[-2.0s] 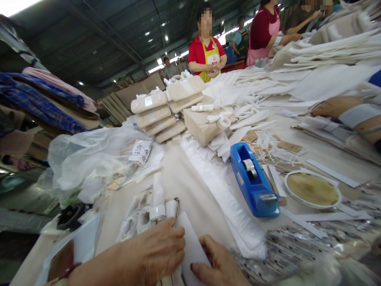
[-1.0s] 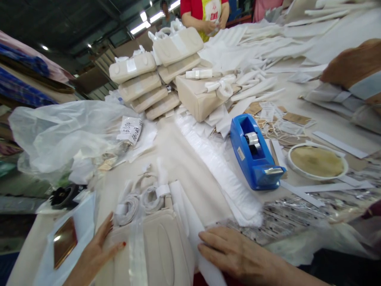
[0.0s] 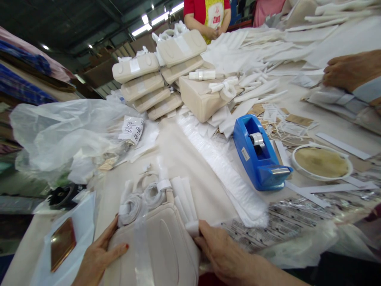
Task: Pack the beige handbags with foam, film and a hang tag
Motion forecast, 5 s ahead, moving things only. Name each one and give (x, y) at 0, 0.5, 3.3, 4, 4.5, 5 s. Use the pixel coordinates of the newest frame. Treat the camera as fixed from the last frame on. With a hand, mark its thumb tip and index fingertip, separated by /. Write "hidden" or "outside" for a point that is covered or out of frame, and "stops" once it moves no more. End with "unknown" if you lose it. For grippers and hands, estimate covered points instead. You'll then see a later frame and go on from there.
beige handbag with wrapped handles: (152, 248) (153, 254) hidden hidden (154, 214) (151, 222)
white foam strip: hidden hidden (229, 131) (222, 124) (118, 184) (139, 251)
right hand: (198, 242)/(194, 244) (189, 234)/(189, 240) unknown

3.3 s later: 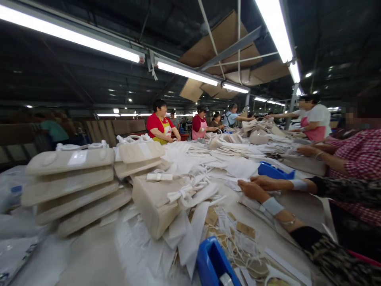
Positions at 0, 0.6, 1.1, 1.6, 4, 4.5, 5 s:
white foam strip: (188, 242) (180, 234) hidden hidden hidden hidden hidden

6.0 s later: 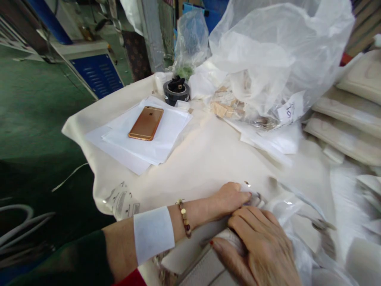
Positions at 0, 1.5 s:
beige handbag with wrapped handles: (223, 266) outside
white foam strip: (193, 250) (236, 194)
left hand: (253, 196)/(246, 200) (206, 234)/(203, 237)
right hand: (216, 237)/(227, 233) (211, 218)/(216, 215)

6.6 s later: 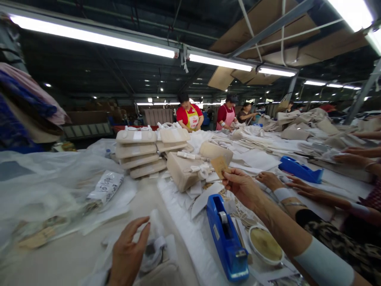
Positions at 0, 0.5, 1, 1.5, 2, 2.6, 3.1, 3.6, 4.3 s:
brown hang tag with string: (220, 167) (177, 183) (169, 193) (181, 221) (181, 256) (166, 283) outside (177, 270) outside
left hand: (148, 227)/(149, 222) (189, 236)/(190, 228) outside/(174, 249) (123, 284)/(132, 274) (104, 268)/(114, 260) (125, 259)/(129, 265) (119, 252)/(124, 260) (111, 250)/(116, 259) (113, 258)/(120, 267)
right hand: (224, 174)/(226, 175) (180, 195)/(186, 191) (172, 207)/(180, 200) (181, 235)/(184, 224) (174, 264)/(177, 256) outside/(154, 271) outside/(160, 272) (168, 285)/(174, 270) outside

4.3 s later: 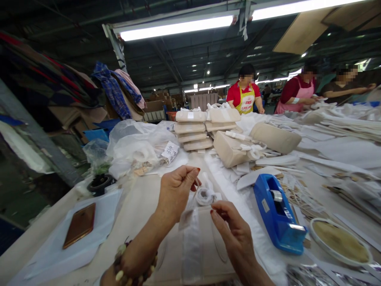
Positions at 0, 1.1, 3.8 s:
brown hang tag with string: (187, 218) (199, 244) hidden
left hand: (198, 171)/(201, 178) (185, 180)/(187, 190) (197, 185)/(199, 187)
right hand: (212, 215)/(210, 211) (194, 222)/(190, 220) (199, 182)/(195, 182)

